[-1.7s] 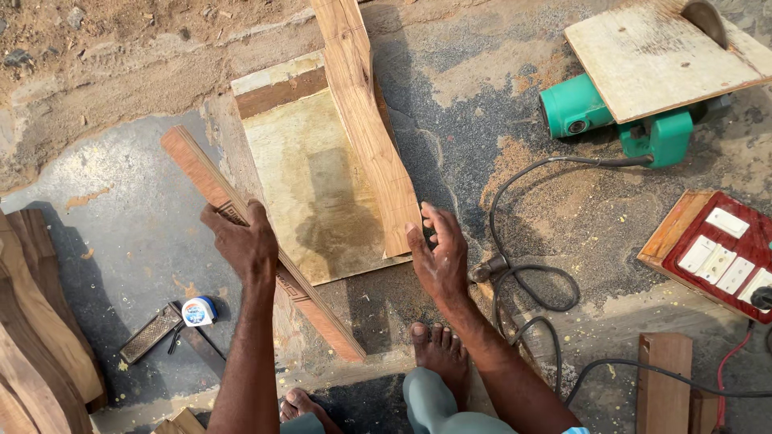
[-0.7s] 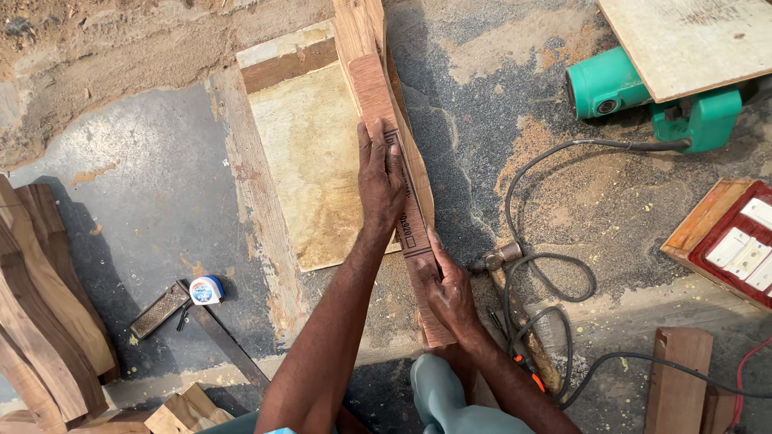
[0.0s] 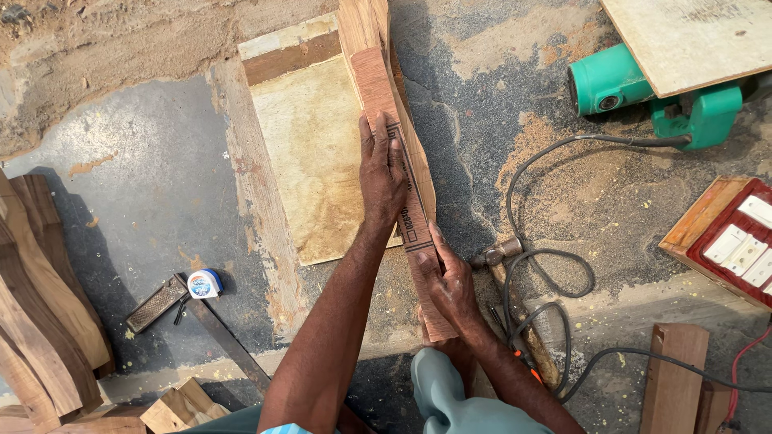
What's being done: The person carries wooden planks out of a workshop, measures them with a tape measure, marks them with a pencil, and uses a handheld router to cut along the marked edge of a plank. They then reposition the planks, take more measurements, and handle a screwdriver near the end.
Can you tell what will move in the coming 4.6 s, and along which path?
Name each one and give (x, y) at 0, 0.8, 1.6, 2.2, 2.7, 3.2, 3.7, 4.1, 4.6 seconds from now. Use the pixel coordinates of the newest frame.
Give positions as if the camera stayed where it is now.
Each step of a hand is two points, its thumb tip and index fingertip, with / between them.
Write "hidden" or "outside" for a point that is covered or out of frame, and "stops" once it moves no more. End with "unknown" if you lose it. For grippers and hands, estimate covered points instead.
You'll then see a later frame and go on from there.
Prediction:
green circular saw with plywood base: (675, 70) (675, 70) (627, 37) (512, 214) (506, 217) (504, 191) (490, 157) (485, 81) (533, 178)
left hand: (394, 141)/(381, 115) (398, 147)/(387, 118) (408, 169)/(401, 145) (413, 173)/(403, 141) (417, 173)/(406, 141) (420, 176)/(407, 138) (424, 174)/(409, 141) (412, 180)/(404, 141) (399, 187)/(391, 158)
right hand: (421, 255)/(433, 223) (448, 263)/(457, 233) (742, 31)/(726, 23) (521, 269)/(545, 219) (513, 273)/(535, 225) (514, 243)/(536, 195) (509, 213)/(528, 163) (503, 137)/(535, 91) (542, 250)/(567, 201)

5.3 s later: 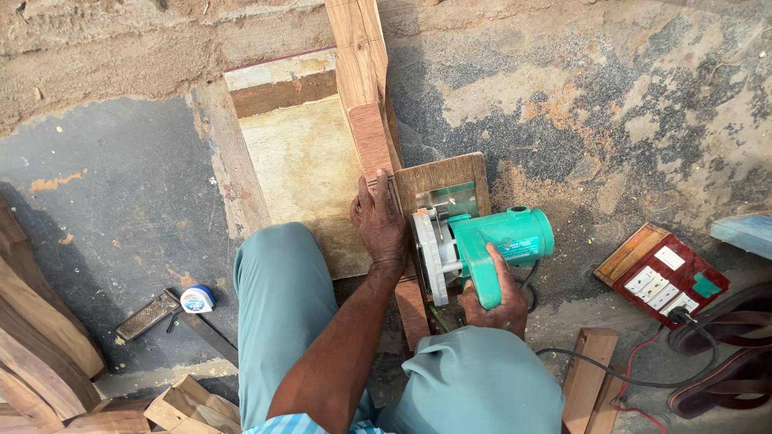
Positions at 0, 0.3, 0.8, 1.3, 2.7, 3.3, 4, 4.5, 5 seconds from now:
reddish plywood strip with printed text: (391, 227) (391, 226) (380, 229) (379, 233) (324, 248) stops
curved wooden plank: (374, 121) (374, 121) (374, 121) (374, 121) (358, 163) outside outside outside outside
green circular saw with plywood base: (473, 241) (469, 216) (512, 139) (617, 160) (592, 118) stops
left hand: (388, 199)/(381, 171) (389, 206)/(381, 174) (365, 210)/(356, 186) (357, 206)/(347, 185) (350, 134)/(362, 151) (31, 192)/(72, 144) (26, 201)/outside (22, 223)/outside (24, 221)/outside
right hand: (471, 286)/(490, 245) (467, 262)/(488, 220) (509, 174)/(539, 135) (666, 182)/(651, 173) (366, 254)/(403, 219) (252, 277)/(239, 221) (310, 228)/(309, 203) (303, 233)/(299, 212) (307, 237)/(303, 215)

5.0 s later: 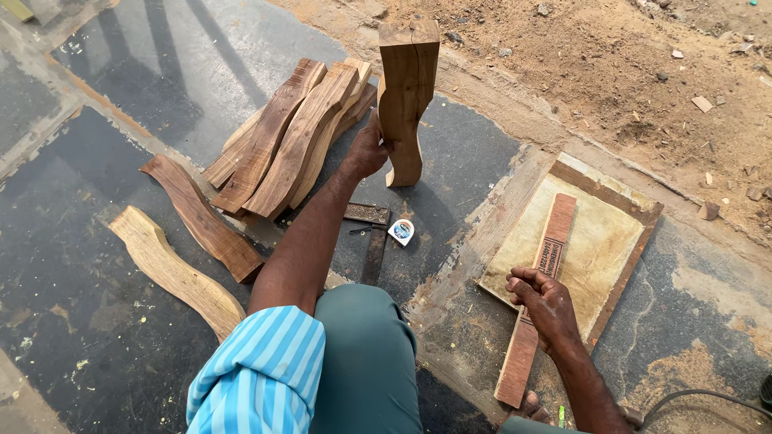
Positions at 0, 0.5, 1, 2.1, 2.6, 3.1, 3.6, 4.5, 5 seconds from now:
curved wooden plank: (404, 113) (400, 107) (398, 97) (281, 125) (267, 154) stops
curved wooden plank: hidden hidden hidden (291, 286) (291, 286) (293, 350) (358, 250) (575, 285) (541, 291)
left hand: (399, 139)/(393, 100) (397, 135)/(388, 95) (398, 133)/(388, 94) (306, 139)/(272, 133) (208, 326)/(176, 326) (321, 361)/(271, 342) (374, 278)/(345, 248) (606, 270)/(588, 251) (529, 322)/(558, 282)

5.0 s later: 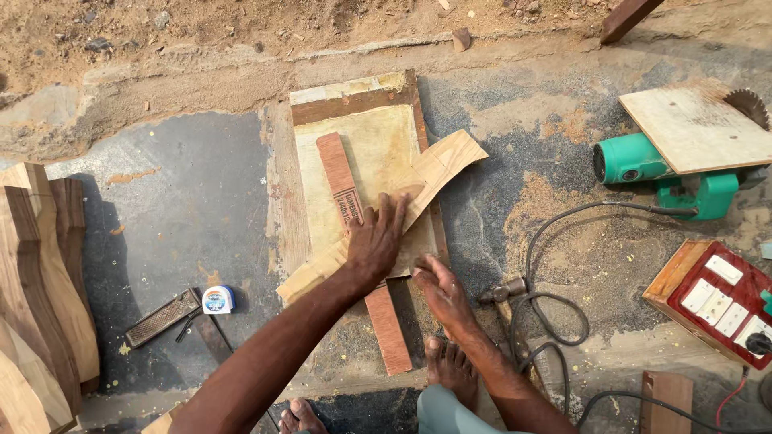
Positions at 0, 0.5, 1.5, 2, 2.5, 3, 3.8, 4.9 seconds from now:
curved wooden plank: (384, 219) (422, 198) stops
blue and white tape measure: (217, 300) (217, 300) (230, 295) (403, 224) (418, 197) (392, 139) (396, 140) (397, 135)
green pencil: hidden hidden (499, 321) (433, 239) (455, 194) (509, 126) (513, 125) (492, 125)
left hand: (401, 248)/(397, 192) (427, 200)/(409, 170) (242, 303)/(233, 289) (396, 207)/(407, 216) (430, 224)/(420, 182) (406, 150)/(401, 146) (412, 151)/(406, 151) (413, 149)/(407, 150)
right hand: (414, 270)/(423, 251) (425, 257)/(441, 236) (491, 332)/(484, 334) (410, 255)/(407, 240) (443, 223)/(441, 208) (494, 143)/(497, 141) (497, 143)/(497, 138) (525, 112)/(490, 141)

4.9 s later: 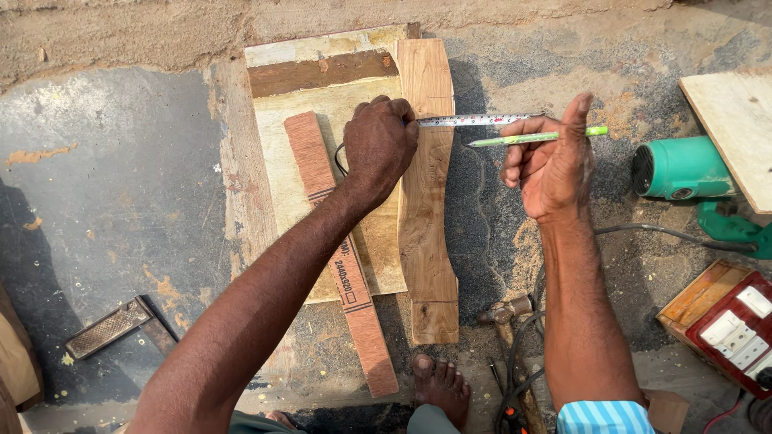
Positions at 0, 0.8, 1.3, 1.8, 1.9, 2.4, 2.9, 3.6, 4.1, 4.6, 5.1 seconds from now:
blue and white tape measure: (398, 123) (402, 124) (402, 124) (400, 100) (400, 99) (400, 100) (401, 100) (401, 100) (401, 101) (335, 122) (195, 336)
green pencil: (538, 137) (487, 141) (487, 140) (532, 166) (532, 166) (531, 162) (529, 155) (485, 115) (484, 113) (537, 267) (490, 422)
left hand: (414, 127)/(406, 127) (416, 124)/(410, 125) (415, 125)/(409, 125) (419, 104)/(412, 103) (417, 103)/(412, 102) (412, 103)/(411, 101) (412, 103)/(412, 101) (417, 101)/(414, 100) (416, 100)/(415, 99) (358, 125)/(349, 116) (234, 221)/(220, 198)
right hand: (573, 104)/(517, 134) (459, 137)/(458, 126) (464, 135)/(463, 127) (510, 161)/(506, 150) (510, 162)/(505, 151) (512, 159)/(506, 147) (506, 152)/(503, 140) (457, 115)/(459, 104) (459, 115)/(459, 104) (514, 270)/(517, 285) (354, 355)/(361, 308)

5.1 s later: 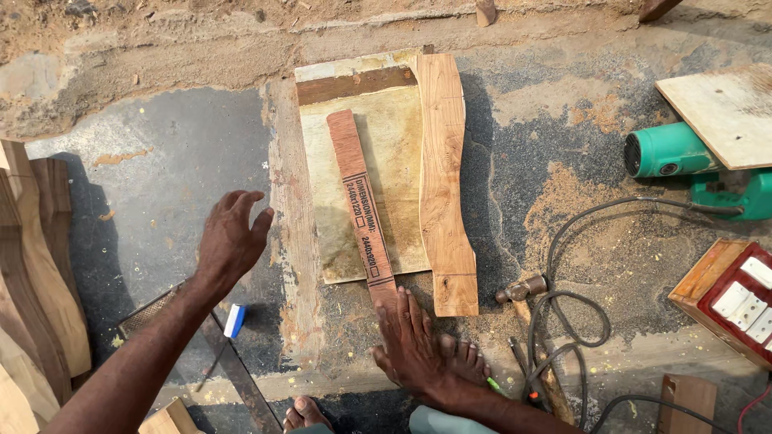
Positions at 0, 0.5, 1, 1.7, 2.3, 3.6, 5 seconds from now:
reddish plywood strip with printed text: (369, 235) (432, 163) (430, 169) (428, 172) (428, 172) (431, 169) (431, 184)
green circular saw with plywood base: (716, 145) (716, 145) (716, 145) (716, 145) (716, 145) (716, 145) (718, 172)
left hand: (274, 216)/(262, 199) (436, 113)/(418, 79) (426, 135)/(416, 109) (424, 133)/(414, 108) (423, 133)/(416, 109) (424, 128)/(420, 108) (432, 150)/(428, 112)
right hand: (378, 350)/(384, 301) (422, 286)/(439, 246) (420, 295)/(440, 263) (412, 292)/(435, 260) (414, 292)/(435, 259) (414, 292)/(435, 260) outside/(735, 194)

